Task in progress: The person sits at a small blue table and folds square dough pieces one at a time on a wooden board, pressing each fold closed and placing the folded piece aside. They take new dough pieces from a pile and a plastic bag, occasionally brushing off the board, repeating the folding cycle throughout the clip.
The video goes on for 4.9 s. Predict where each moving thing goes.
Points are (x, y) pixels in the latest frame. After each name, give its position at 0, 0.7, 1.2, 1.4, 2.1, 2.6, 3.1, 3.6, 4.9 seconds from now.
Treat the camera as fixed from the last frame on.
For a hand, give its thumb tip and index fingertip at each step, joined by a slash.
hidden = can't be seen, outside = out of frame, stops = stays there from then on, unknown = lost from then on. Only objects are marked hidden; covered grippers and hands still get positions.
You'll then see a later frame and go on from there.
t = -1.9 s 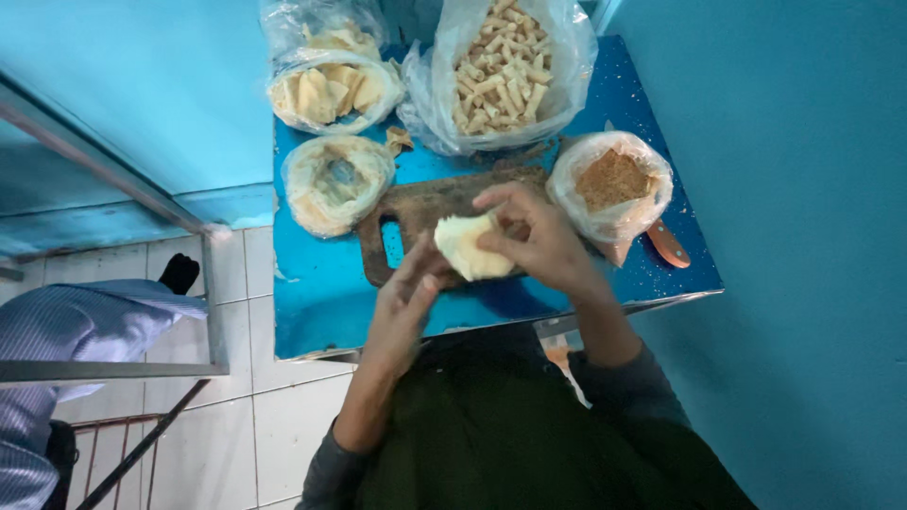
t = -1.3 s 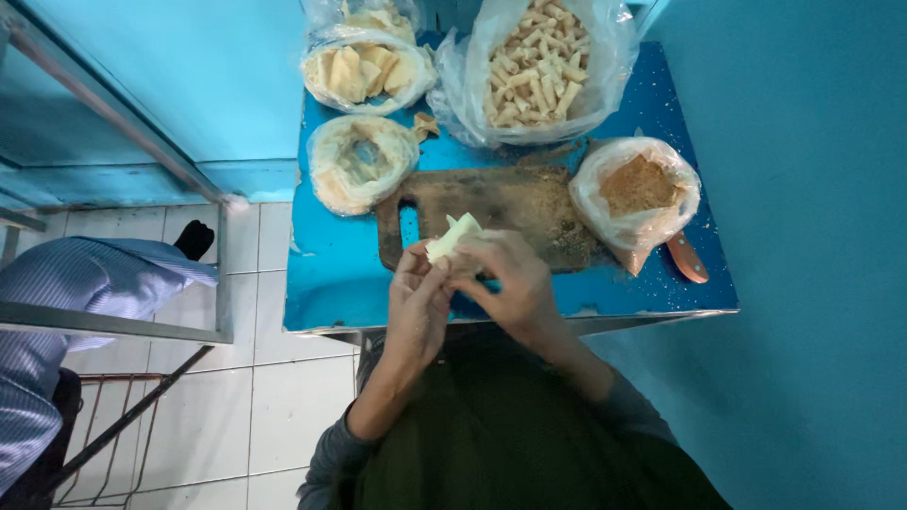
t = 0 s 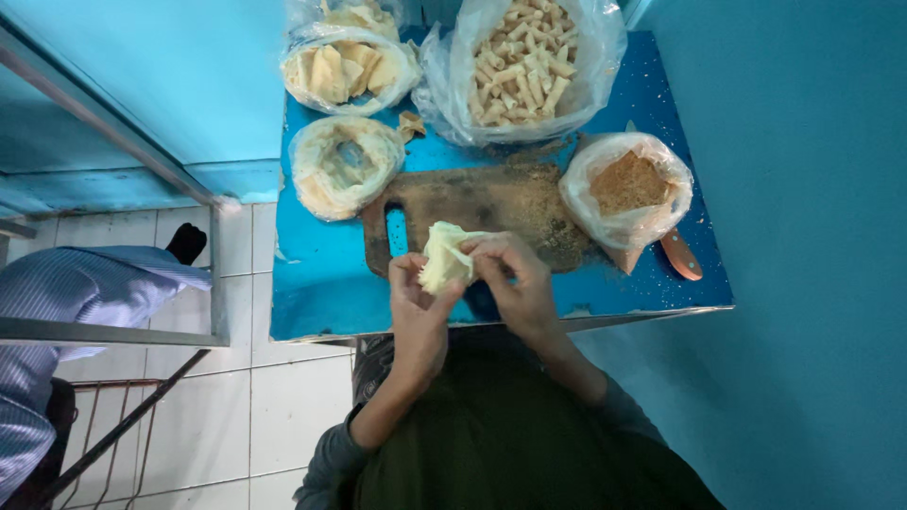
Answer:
stack of square dough sheets: (445, 258) (395, 281) (358, 296) (351, 293) (349, 283) (357, 293) (391, 278) (405, 279) (346, 277)
torn dough sheet: hidden (492, 253) (466, 219) (459, 229) (468, 228) (457, 222) stops
left hand: (448, 276)/(426, 262) (381, 292)/(358, 284) (345, 302)/(322, 292) (342, 297)/(322, 288) (345, 280)/(324, 267) (351, 291)/(332, 273) (362, 287)/(353, 258) (394, 298)/(381, 264) (342, 283)/(313, 257)
right hand: (485, 258)/(478, 251) (522, 234)/(520, 229) (443, 243)/(451, 220) (469, 219)/(468, 202) (473, 212)/(471, 190) (450, 202)/(447, 186) (439, 291)/(435, 270) (426, 300)/(430, 280) (494, 233)/(497, 216)

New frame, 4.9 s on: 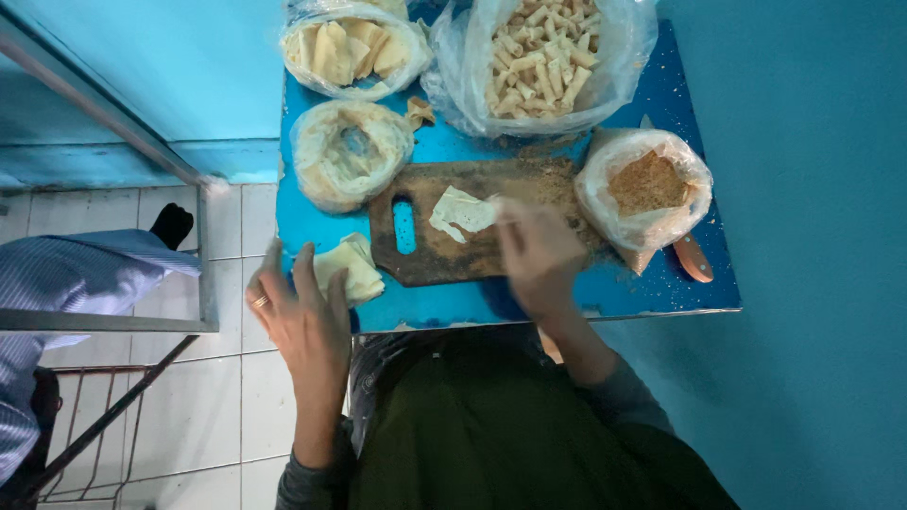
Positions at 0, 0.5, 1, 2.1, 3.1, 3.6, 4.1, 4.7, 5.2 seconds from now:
small dough wrapper: (497, 213) (465, 215) (464, 213) (469, 220) stops
left hand: (340, 274)/(311, 246) (460, 265)/(452, 242) (441, 255)/(432, 233) (454, 264)/(454, 227) (436, 268)/(444, 234) (430, 270)/(442, 234) (432, 271)/(442, 236) (455, 270)/(457, 232) (469, 267)/(469, 233)
right hand: (498, 225)/(503, 209) (472, 245)/(473, 224) (475, 246)/(467, 233) (529, 187)/(513, 185) (640, 141)/(624, 152) (634, 168)/(629, 115) (628, 157)/(625, 106) (477, 163)/(449, 138) (400, 167)/(378, 170)

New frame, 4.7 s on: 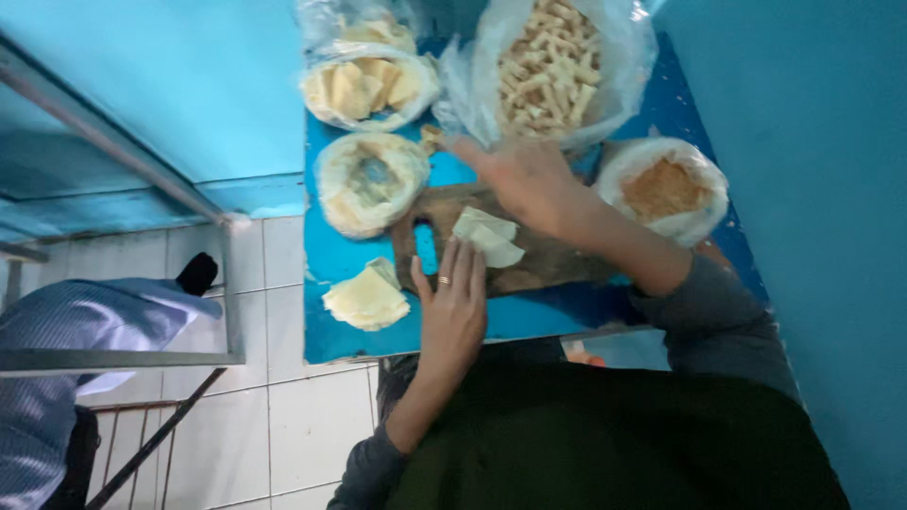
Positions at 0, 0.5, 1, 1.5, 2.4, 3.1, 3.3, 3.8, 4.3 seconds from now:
left hand: (474, 289)/(473, 251) (488, 284)/(485, 251) (485, 283)/(484, 249) (475, 290)/(474, 251) (458, 286)/(458, 252) (438, 279)/(434, 257) (442, 279)/(439, 259) (438, 264)/(430, 247) (452, 257)/(445, 251)
right hand: (489, 182)/(461, 161) (414, 192)/(393, 196) (420, 179)/(412, 191) (517, 239)/(477, 219) (619, 199)/(615, 159) (612, 212)/(607, 163) (611, 212)/(612, 159) (611, 190)/(656, 149) (481, 269)/(474, 235)

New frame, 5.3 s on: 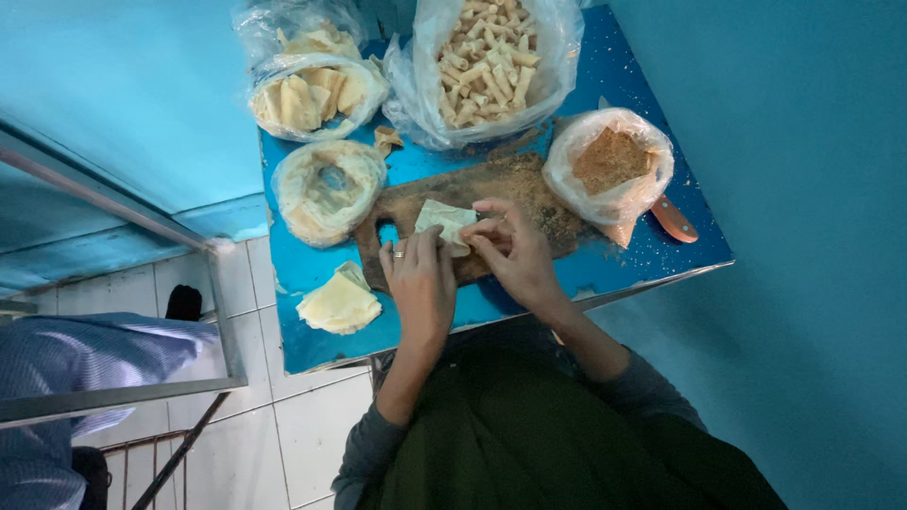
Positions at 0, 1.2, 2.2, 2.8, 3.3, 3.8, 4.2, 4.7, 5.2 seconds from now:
left hand: (443, 246)/(437, 230) (433, 238)/(421, 231) (432, 242)/(423, 235) (434, 247)/(432, 238) (435, 246)/(433, 235) (434, 240)/(429, 224) (437, 240)/(414, 209) (438, 241)/(418, 217) (437, 241)/(420, 218)
right hand: (471, 241)/(477, 206) (446, 236)/(443, 217) (444, 233)/(435, 214) (444, 234)/(447, 219) (449, 232)/(452, 221) (451, 229)/(452, 218) (444, 220)/(438, 204) (444, 225)/(436, 198) (465, 211)/(455, 189)

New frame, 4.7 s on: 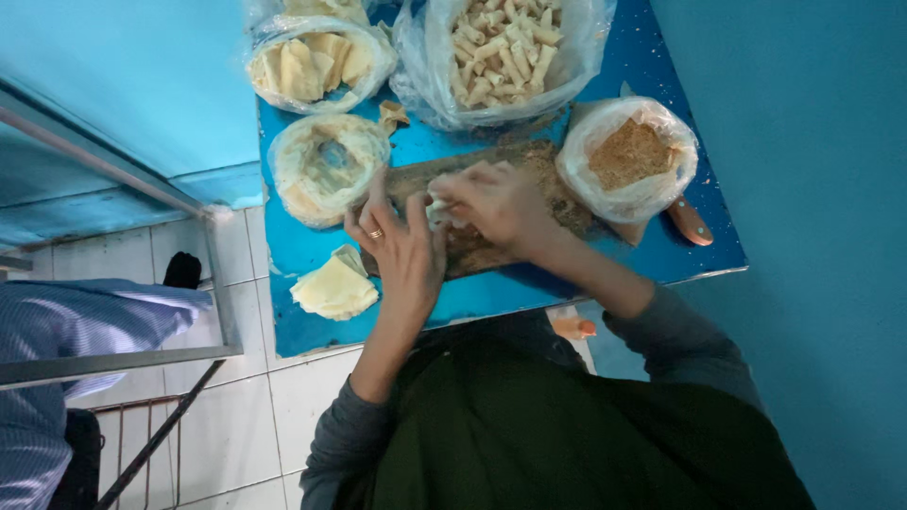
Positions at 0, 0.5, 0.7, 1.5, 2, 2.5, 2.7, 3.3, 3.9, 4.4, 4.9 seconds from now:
small dough wrapper: (438, 211) (463, 201) (477, 133) hidden hidden (474, 239) (443, 255) stops
left hand: (442, 224)/(422, 199) (440, 225)/(424, 200) (442, 226)/(423, 206) (480, 175)/(477, 123) (489, 175)/(495, 135) (448, 248)/(443, 224) (436, 268)/(430, 250) (436, 280)/(422, 256) (443, 281)/(436, 269) (434, 285)/(433, 263) (441, 278)/(433, 270)
right hand: (448, 209)/(442, 179) (471, 195)/(462, 171) (488, 142)/(494, 111) (519, 88)/(512, 65) (520, 97)/(515, 65) (486, 240)/(470, 200) (447, 257)/(433, 231) (436, 252)/(428, 226) (466, 291)/(463, 267) (461, 276)/(459, 262) (460, 270)/(459, 257)

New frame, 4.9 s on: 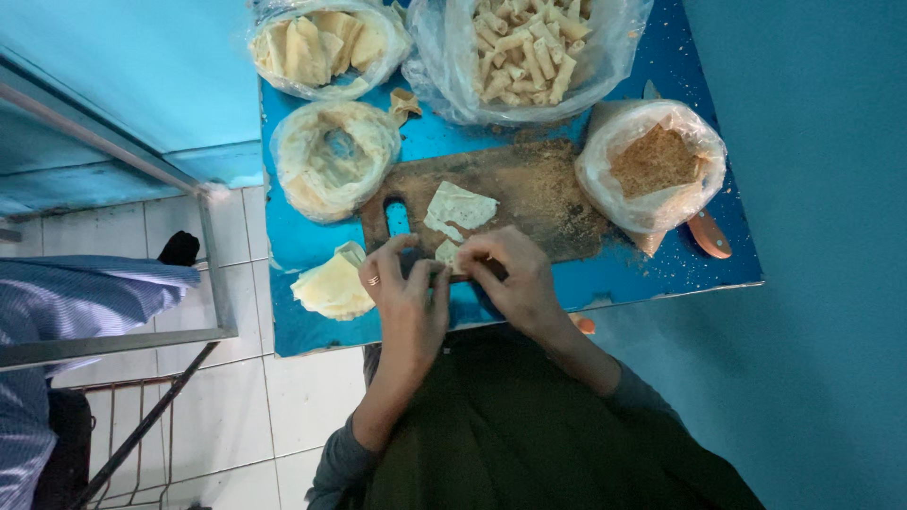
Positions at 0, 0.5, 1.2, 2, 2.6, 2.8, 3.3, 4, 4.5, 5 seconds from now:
left hand: (444, 274)/(437, 265) (436, 277)/(437, 264) (440, 277)/(443, 264) (460, 274)/(456, 256) (460, 275)/(456, 257) (459, 278)/(456, 261) (452, 281)/(451, 263) (452, 290)/(446, 269) (455, 264)/(441, 253) (446, 254)/(438, 243)
right hand: (465, 266)/(464, 253) (463, 263)/(465, 251) (472, 269)/(469, 260) (398, 187)/(383, 186) (428, 203)/(392, 209) (480, 214)/(436, 226) (484, 267)/(465, 252) (476, 281)/(474, 268) (470, 269)/(483, 261) (471, 262)/(477, 252)

